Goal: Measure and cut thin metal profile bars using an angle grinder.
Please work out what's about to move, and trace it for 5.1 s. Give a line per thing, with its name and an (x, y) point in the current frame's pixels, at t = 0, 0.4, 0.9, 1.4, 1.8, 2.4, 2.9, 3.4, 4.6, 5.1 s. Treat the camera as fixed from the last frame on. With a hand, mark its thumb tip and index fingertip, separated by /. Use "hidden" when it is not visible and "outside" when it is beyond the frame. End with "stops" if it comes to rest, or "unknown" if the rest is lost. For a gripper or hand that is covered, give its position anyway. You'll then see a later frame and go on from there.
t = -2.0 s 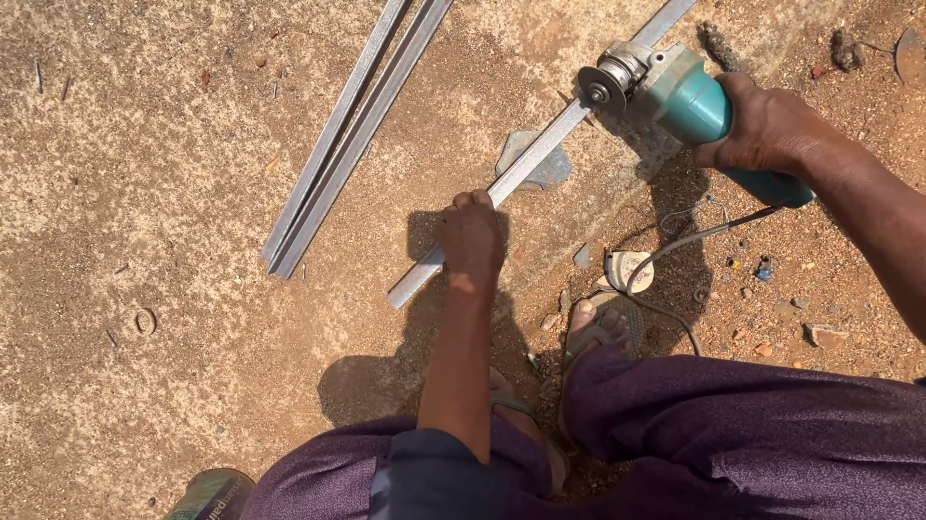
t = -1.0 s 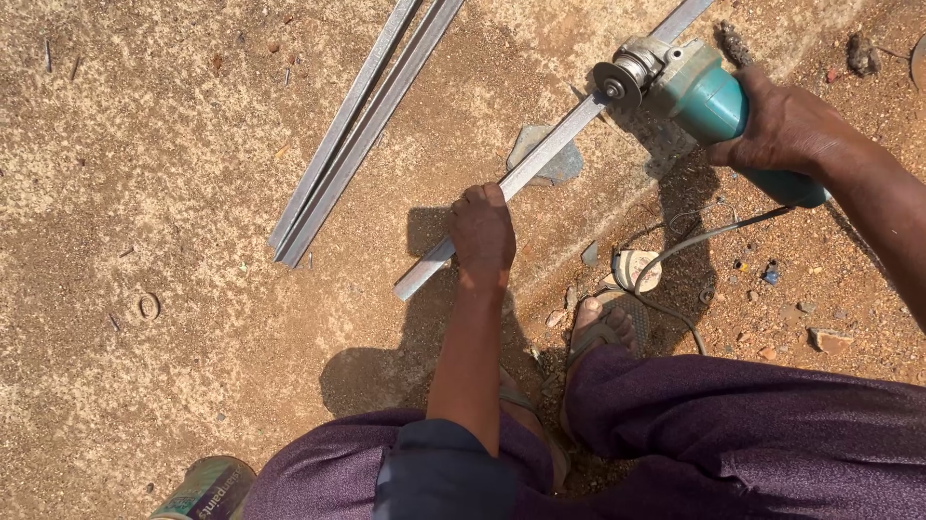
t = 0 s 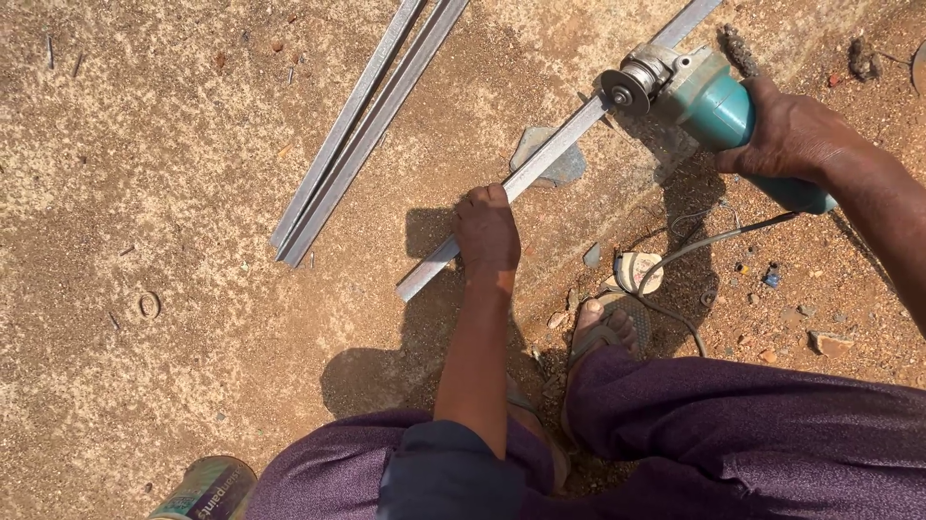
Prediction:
teal angle grinder: (715, 111) (710, 101) (710, 111) (713, 117) (710, 114) (715, 116) (711, 115) (714, 116) (730, 123) (785, 98)
left hand: (492, 206)/(493, 197) (496, 199)/(492, 195) (497, 209)/(491, 198) (494, 198)/(489, 196) (492, 200)/(490, 195) (494, 205)/(493, 195) (494, 197)/(494, 195) (492, 208)/(497, 196) (499, 214)/(495, 198) (526, 204)/(498, 180)
right hand: (719, 170)/(748, 95) (715, 159)/(749, 80) (716, 168)/(750, 92) (714, 173)/(748, 100) (713, 173)/(747, 102) (717, 174)/(750, 102) (717, 174)/(746, 101) (717, 175)/(749, 99) (729, 175)/(760, 102) (765, 161)/(805, 104)

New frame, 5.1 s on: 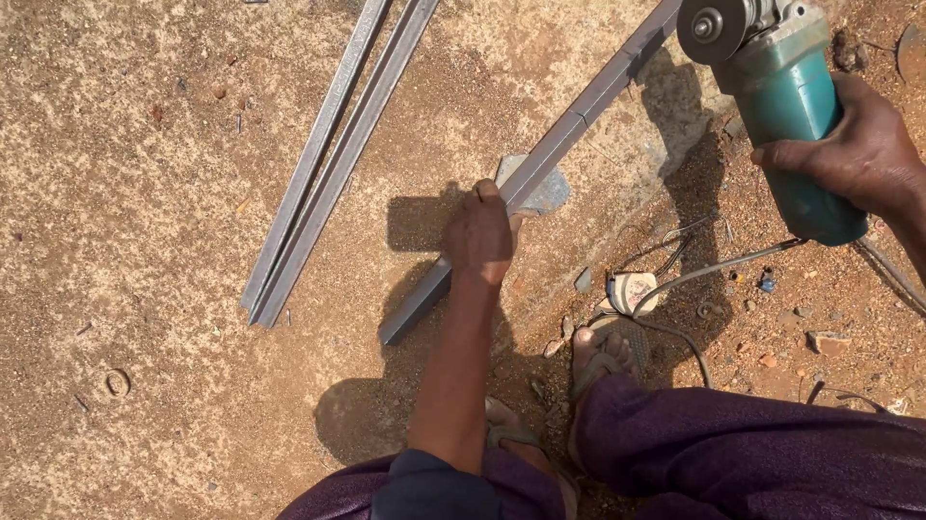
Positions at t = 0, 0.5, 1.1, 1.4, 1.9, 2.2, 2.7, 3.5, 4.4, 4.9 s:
teal angle grinder: (781, 101) (821, 151) (773, 152) (719, 156) (717, 145) (694, 148) (689, 147) (684, 133) (693, 141) (704, 152)
long metal angle bar: (557, 144) (628, 107) (573, 160) (572, 149) (555, 164) (552, 168) (547, 170) (559, 171) (558, 169) (558, 160)
left hand: (522, 220)/(491, 197) (593, 164)/(567, 152) (503, 237)/(494, 220) (467, 275)/(453, 269) (463, 279)/(448, 264) (475, 291)/(449, 263) (459, 275)/(452, 274) (468, 282)/(457, 266) (468, 278)/(463, 275) (475, 268)/(457, 262)
right hand: (764, 167)/(801, 105) (789, 206)/(853, 138) (754, 210)/(806, 134) (716, 217)/(749, 140) (715, 209)/(744, 127) (700, 208)/(716, 127) (697, 206)/(715, 130) (688, 193)/(713, 116) (694, 200)/(723, 122) (704, 212)/(731, 132)

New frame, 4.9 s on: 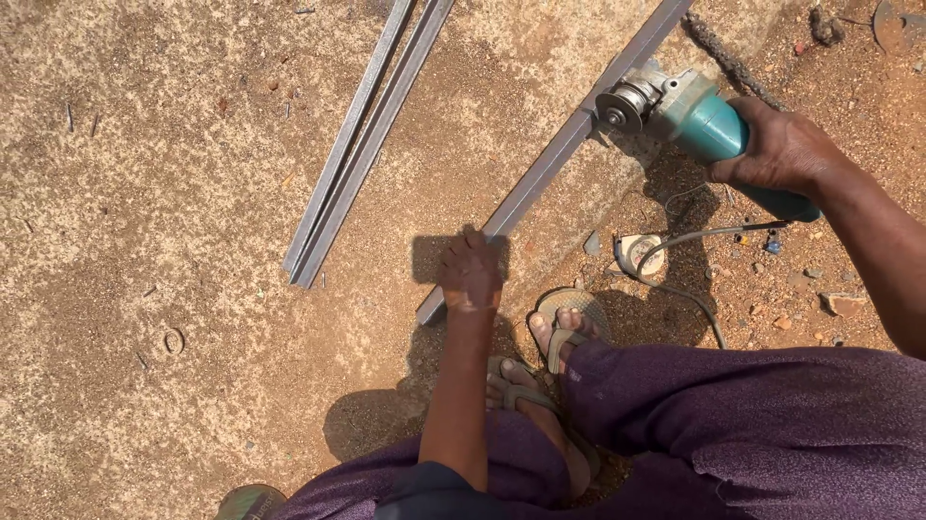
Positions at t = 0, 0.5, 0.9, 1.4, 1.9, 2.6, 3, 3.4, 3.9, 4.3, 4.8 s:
teal angle grinder: (705, 127) (686, 117) (688, 117) (702, 117) (709, 116) (709, 115) (695, 103) (714, 118) stops
long metal angle bar: (564, 144) (554, 151) (561, 159) (566, 158) (562, 157) (564, 159) (561, 161) (568, 158) stops
left hand: (489, 250)/(473, 244) (475, 253)/(465, 248) (478, 255)/(467, 245) (487, 249)/(486, 248) (491, 249)/(484, 244) (488, 253)/(477, 240) (491, 248)/(479, 243) (492, 255)/(482, 244) (500, 266)/(489, 253) stops
right hand: (706, 184)/(732, 107) (695, 172)/(713, 93) (697, 173)/(713, 95) (710, 174)/(731, 92) (717, 173)/(740, 92) (716, 172)/(737, 93) (704, 161)/(725, 84) (721, 172)/(744, 90) (720, 170)/(742, 85) stops

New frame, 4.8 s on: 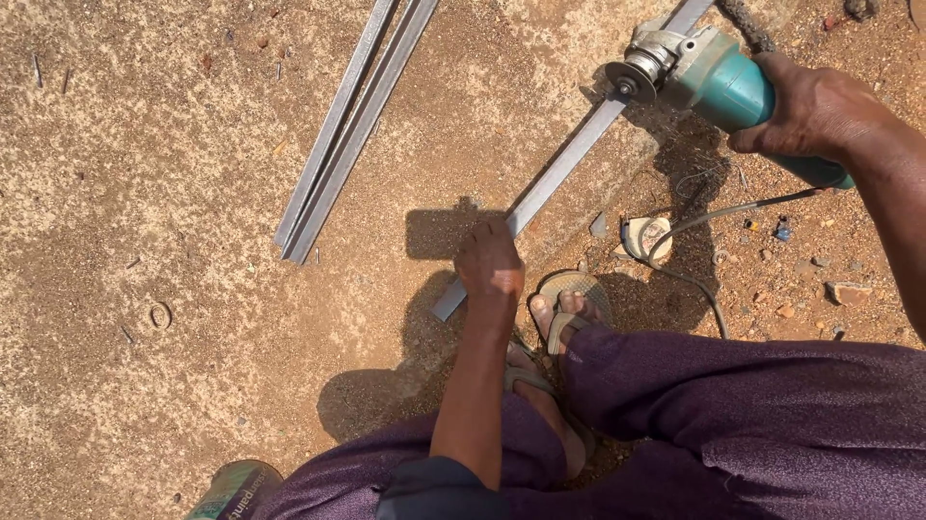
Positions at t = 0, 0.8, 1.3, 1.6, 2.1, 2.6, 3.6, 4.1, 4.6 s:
teal angle grinder: (731, 92) (730, 96) (728, 91) (720, 90) (749, 113) (761, 112) outside outside (925, 203)
long metal angle bar: (582, 143) (583, 143) (582, 142) (582, 144) (587, 133) (653, 67) (697, 53) outside (712, 50)
short metal angle bar: hidden hidden hidden hidden hidden (503, 200) (464, 245) stops
left hand: (501, 246)/(497, 236) (501, 251)/(497, 236) (504, 249)/(498, 230) (504, 250)/(498, 233) (503, 244)/(499, 235) (495, 235)/(475, 226) (683, 140)/(649, 117) (705, 55)/(686, 36) (676, 104)/(674, 109)
right hand: (735, 151)/(761, 64) (734, 154)/(765, 70) (734, 155)/(761, 66) (728, 151)/(755, 69) (736, 168)/(773, 95) (741, 169)/(774, 107) outside (925, 364)/outside (882, 254)/(914, 214)

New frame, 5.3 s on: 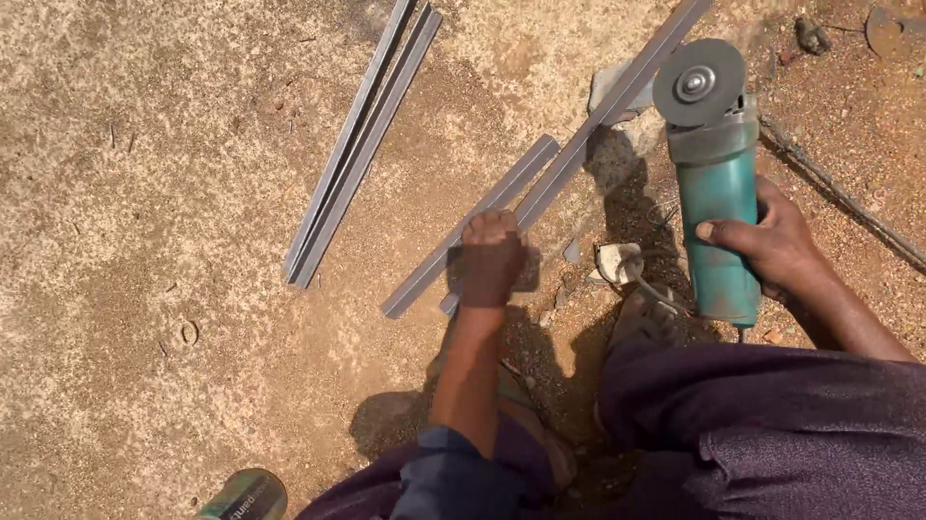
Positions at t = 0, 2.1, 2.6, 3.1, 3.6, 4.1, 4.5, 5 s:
teal angle grinder: (715, 181) hidden hidden hidden hidden (741, 98) (739, 108) (711, 114)
long metal angle bar: (582, 144) (549, 139) (554, 141) (565, 136) (606, 141) (595, 126) (587, 130) (579, 143)
left hand: (510, 229)/(510, 231) (511, 179)/(504, 163) (514, 173)/(507, 163) (529, 166)/(521, 156) (539, 202)/(530, 184) (531, 210)/(514, 205) (524, 231)/(506, 222) (522, 225)/(506, 217)

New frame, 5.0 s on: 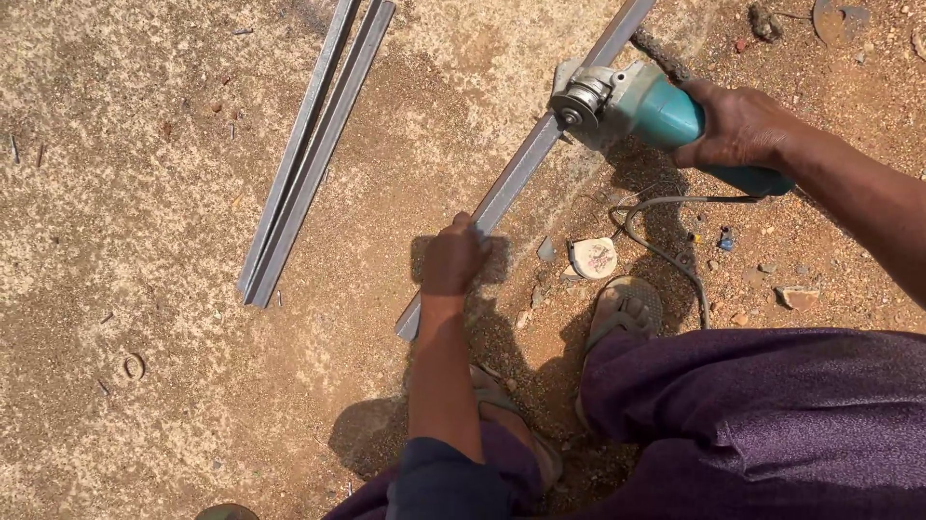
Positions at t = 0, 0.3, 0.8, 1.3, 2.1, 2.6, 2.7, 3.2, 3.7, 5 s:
left hand: (487, 237)/(470, 230) (490, 241)/(468, 231) (489, 241)/(467, 233) (494, 245)/(469, 237) (459, 243)/(454, 236) (461, 236)/(464, 236) (462, 236)/(464, 235) (460, 232)/(465, 233) stops
right hand: (675, 167)/(682, 93) (673, 172)/(682, 91) (667, 169)/(679, 89) (664, 175)/(677, 97) (673, 171)/(690, 91) (676, 169)/(693, 96) (673, 168)/(690, 94) (666, 155)/(677, 74) stops

